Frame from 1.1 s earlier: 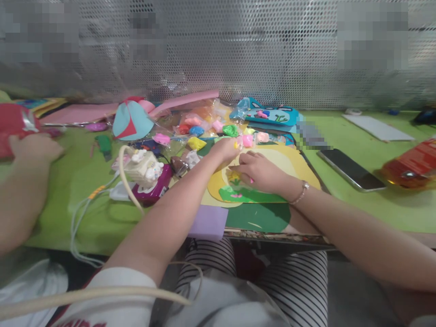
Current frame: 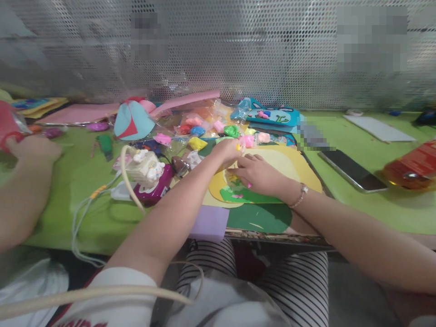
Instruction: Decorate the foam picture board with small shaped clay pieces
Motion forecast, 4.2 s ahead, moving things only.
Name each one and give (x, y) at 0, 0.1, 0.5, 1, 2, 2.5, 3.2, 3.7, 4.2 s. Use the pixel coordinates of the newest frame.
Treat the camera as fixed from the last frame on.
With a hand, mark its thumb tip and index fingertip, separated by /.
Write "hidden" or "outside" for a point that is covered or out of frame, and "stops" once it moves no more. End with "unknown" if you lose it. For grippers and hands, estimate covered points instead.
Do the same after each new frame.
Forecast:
pink clay sculpting tool: (249, 184) (251, 183) (250, 183) (250, 183) (266, 165) (253, 167) (254, 169) (255, 180) (256, 190)
right hand: (242, 176)/(229, 174) (242, 175)/(229, 173) (242, 176)/(230, 175) (242, 176)/(228, 173) (244, 166)/(244, 164) (235, 169)/(239, 166) (235, 170)/(239, 168) (243, 166)/(234, 168) (241, 184)/(231, 185)

